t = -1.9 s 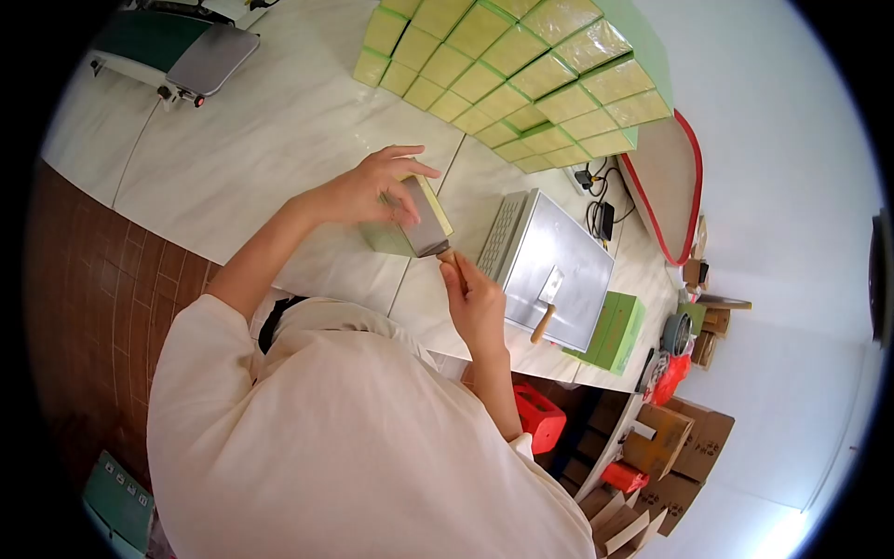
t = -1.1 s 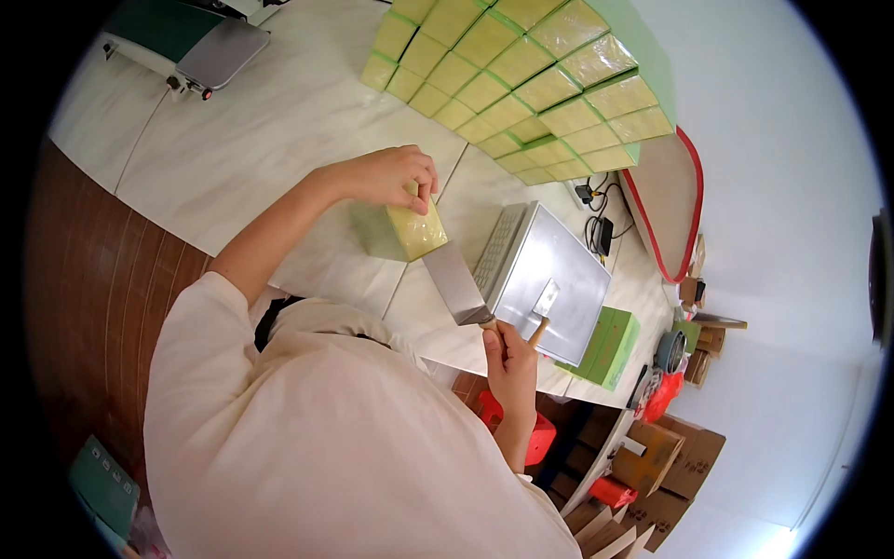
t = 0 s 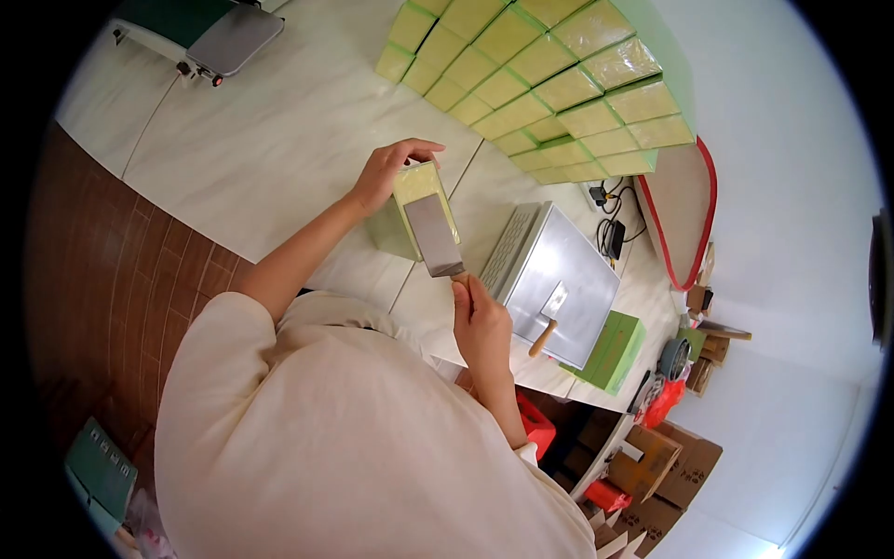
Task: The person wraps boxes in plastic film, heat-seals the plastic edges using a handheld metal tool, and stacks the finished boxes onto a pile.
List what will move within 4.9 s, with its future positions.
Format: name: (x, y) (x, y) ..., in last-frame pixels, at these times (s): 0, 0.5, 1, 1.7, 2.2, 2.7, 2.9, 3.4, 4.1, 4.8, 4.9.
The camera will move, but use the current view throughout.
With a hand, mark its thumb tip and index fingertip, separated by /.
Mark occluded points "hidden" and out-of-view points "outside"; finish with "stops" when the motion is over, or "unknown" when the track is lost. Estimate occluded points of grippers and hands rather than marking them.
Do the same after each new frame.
green and yellow box: (411, 211) (417, 213) (411, 212) (414, 213) (416, 214) (415, 214) (418, 213) (418, 210) (397, 203) (435, 240) (413, 233)
metal spatula with wooden handle: (441, 254) (451, 295) (448, 258) (437, 234) (439, 235) (437, 235) (436, 232) (489, 243) (543, 281) (534, 305) (534, 305)
left hand: (406, 144)/(440, 152) (409, 138)/(434, 159) (395, 140)/(439, 167) (400, 141)/(440, 174) (401, 141)/(437, 174) (404, 138)/(437, 171) (400, 136)/(435, 169) (391, 139)/(425, 167) (357, 186)/(363, 182) (344, 219)/(379, 245) (329, 190)/(384, 203)
right hand: (457, 286)/(461, 284) (464, 327)/(471, 324) (470, 292)/(472, 287) (448, 260)/(460, 274) (450, 259)/(462, 274) (448, 261)/(459, 274) (448, 261)/(456, 271) (513, 279)/(501, 288) (524, 283)/(540, 279) (423, 275)/(484, 233) (435, 313)/(507, 275)

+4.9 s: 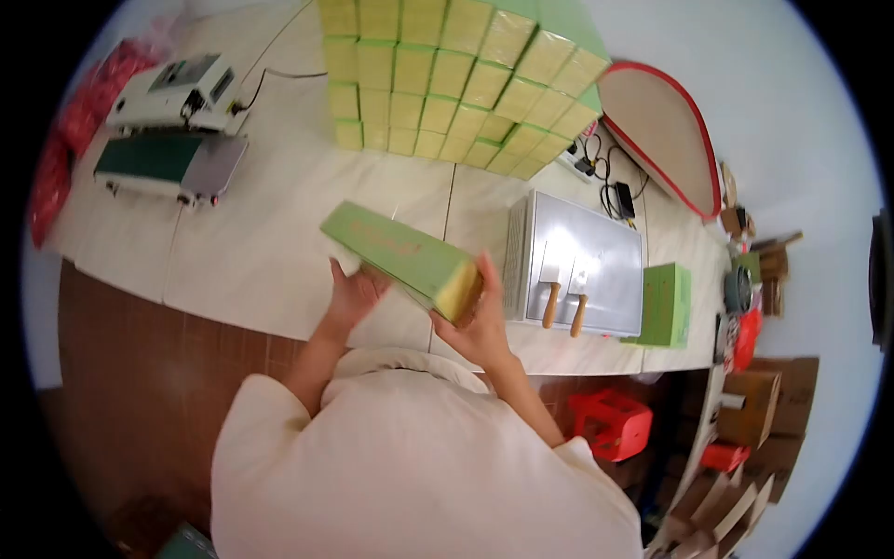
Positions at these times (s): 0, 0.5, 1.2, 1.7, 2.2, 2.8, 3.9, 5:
green and yellow box: (402, 259) (418, 256) (417, 257) (432, 259) (459, 269) (465, 272) (433, 261) (429, 246)
metal spatula with wooden handle: (580, 299) (580, 299) (580, 299) (580, 299) (580, 299) (580, 291) (496, 298) (469, 285)
left hand: (330, 253)/(381, 248) (357, 227)/(380, 216) (390, 232)/(387, 221) (428, 279)/(425, 268) (458, 250)/(470, 246) (471, 254)/(443, 257) (435, 244)/(426, 244) (419, 271)/(417, 264)
right hand: (435, 315)/(477, 256) (436, 322)/(461, 278) (443, 257)/(458, 235) (513, 278)/(513, 274) (572, 315)/(573, 312) (574, 311)/(583, 313) (519, 318)/(525, 311) (486, 305)/(493, 297)

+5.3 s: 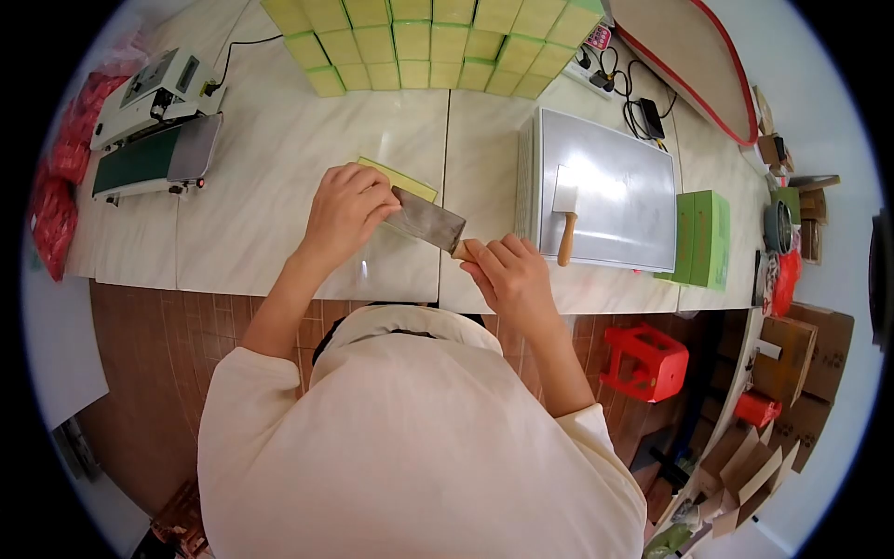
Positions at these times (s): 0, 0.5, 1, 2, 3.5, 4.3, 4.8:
green and yellow box: (397, 189) (400, 198) (402, 195) (399, 203) (487, 196) (371, 198) (389, 210)
metal spatula with wooden handle: (444, 232) (481, 255) (449, 237) (448, 211) (592, 241) stops
left hand: (393, 206)/(385, 204) (389, 200)/(389, 194) (382, 186)/(390, 178) (397, 181)/(395, 182) (484, 238)/(459, 177) (317, 204)/(337, 174) (366, 200)/(363, 187)
right hand: (465, 264)/(473, 247) (508, 284)/(515, 269) (480, 256)/(485, 247) (478, 226)/(481, 219) (453, 237)/(503, 201) (400, 244)/(430, 184) (543, 211)/(570, 197)

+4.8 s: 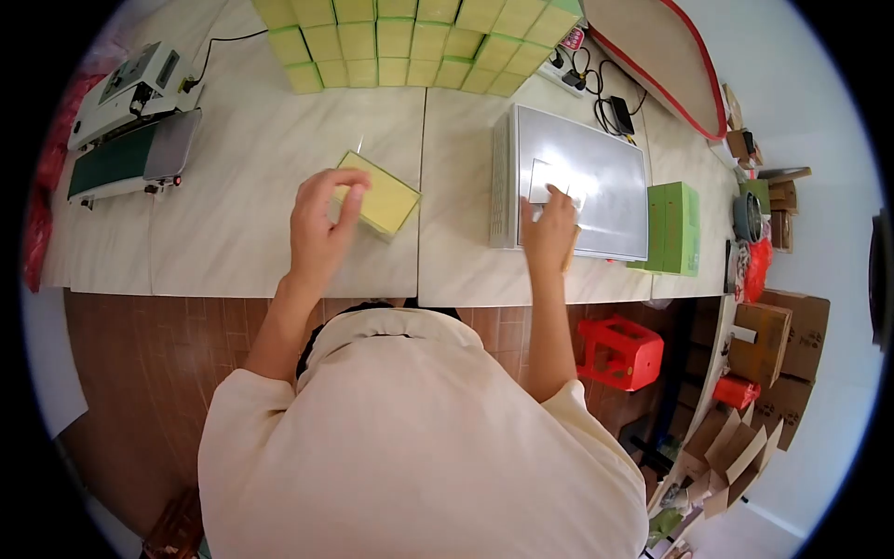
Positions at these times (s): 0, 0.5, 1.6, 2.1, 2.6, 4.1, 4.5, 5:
green and yellow box: (380, 196) (371, 188) (378, 196) (369, 196) (367, 198) (363, 217) (375, 209) (349, 211)
metal spatula with wooden handle: (541, 196) (534, 196) (430, 234) (425, 222) (434, 209) (423, 257) (353, 252) (365, 226)
left hand: (358, 185)/(354, 173) (411, 215)/(394, 217) (366, 194)/(364, 193) (370, 194)/(368, 184) (354, 197)/(356, 191) (370, 195)/(363, 193) (371, 199)/(363, 193) (314, 164)/(360, 152)
right hand: (523, 201)/(548, 186) (539, 213)/(545, 221) (461, 251)/(472, 241) (460, 239)/(470, 235) (471, 228)/(479, 220) (477, 272)/(480, 262) (410, 263)/(414, 253) (423, 240)/(428, 236)

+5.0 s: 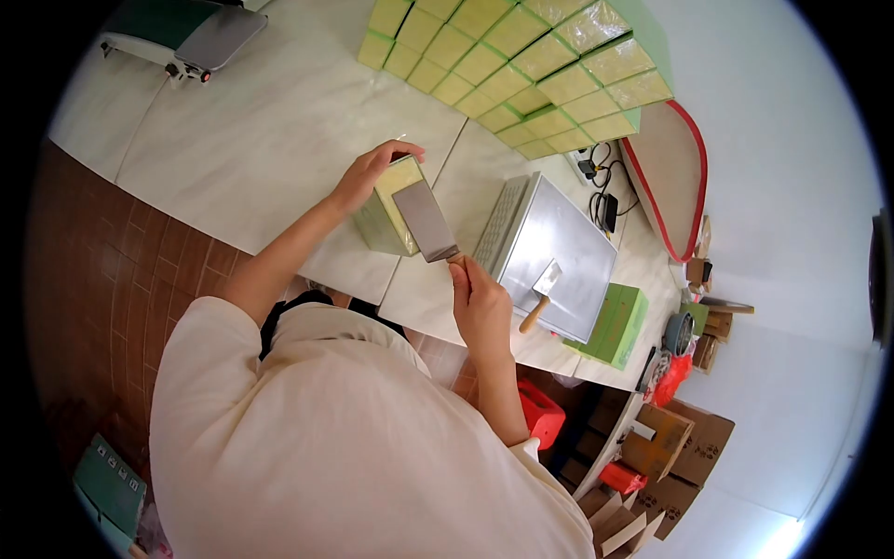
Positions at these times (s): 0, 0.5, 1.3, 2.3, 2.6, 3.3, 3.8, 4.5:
green and yellow box: (391, 208) (400, 206) (396, 211) (401, 209) (406, 208) (422, 201) (639, 191) (666, 93)
metal spatula with wooden handle: (436, 240) (451, 287) (420, 217) (425, 225) (546, 249) (536, 265) stops
left hand: (388, 148)/(420, 157) (381, 141)/(418, 162) (371, 139)/(412, 166) (371, 140)/(412, 162) (365, 148)/(404, 158) (424, 155)/(422, 146) (491, 265)/(500, 241) (348, 208)/(356, 208)
right hand: (454, 268)/(457, 266) (466, 315)/(473, 308) (435, 242)/(450, 251) (438, 253)/(454, 262) (549, 260)/(530, 271) (434, 253)/(467, 230) (632, 239)/(643, 230) (683, 90)/(684, 95)

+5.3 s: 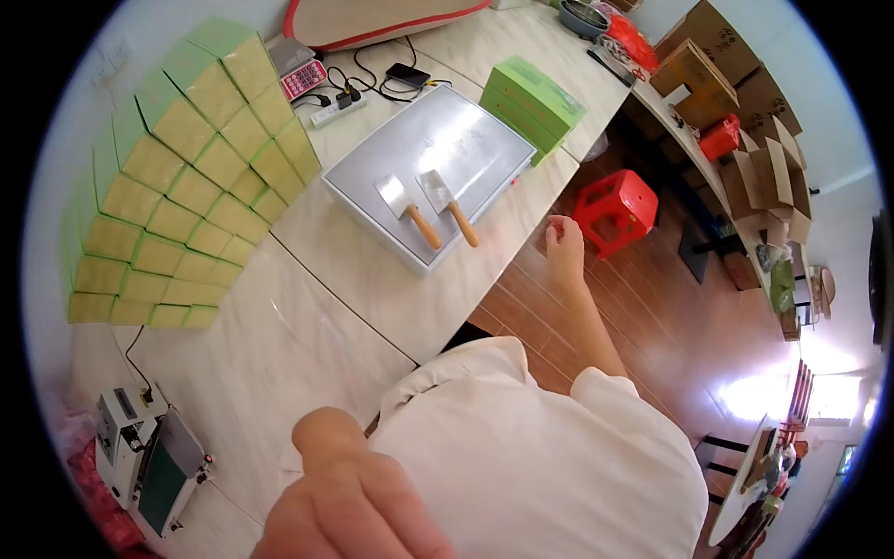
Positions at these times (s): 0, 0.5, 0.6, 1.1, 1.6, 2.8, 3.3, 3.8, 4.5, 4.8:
green and yellow box: (539, 94) (539, 94) (539, 94) (535, 95) (453, 149) (330, 355) (331, 348) (304, 354) (285, 372) (284, 369)
clear plastic film sheet: (314, 340) (314, 340) (314, 340) hidden hidden (320, 382) (314, 373) (308, 378) (300, 370) (306, 366)
left hand: outside (686, 225)/(696, 207) (673, 166)/(679, 146) (445, 176)/(448, 182) (441, 180)/(476, 165) (285, 419)/(281, 423) (288, 408)/(292, 412) (286, 420)/(292, 420) (294, 393)/(299, 400) (296, 385)/(305, 395)
right hand: (552, 227)/(553, 218) (530, 124)/(555, 106) (526, 114)/(554, 89) (521, 100)/(533, 70) (488, 176)/(478, 88) (345, 373)/(328, 338) (345, 370)/(331, 334) (315, 374)/(302, 334) (299, 404)/(294, 361) (304, 412)/(296, 368)

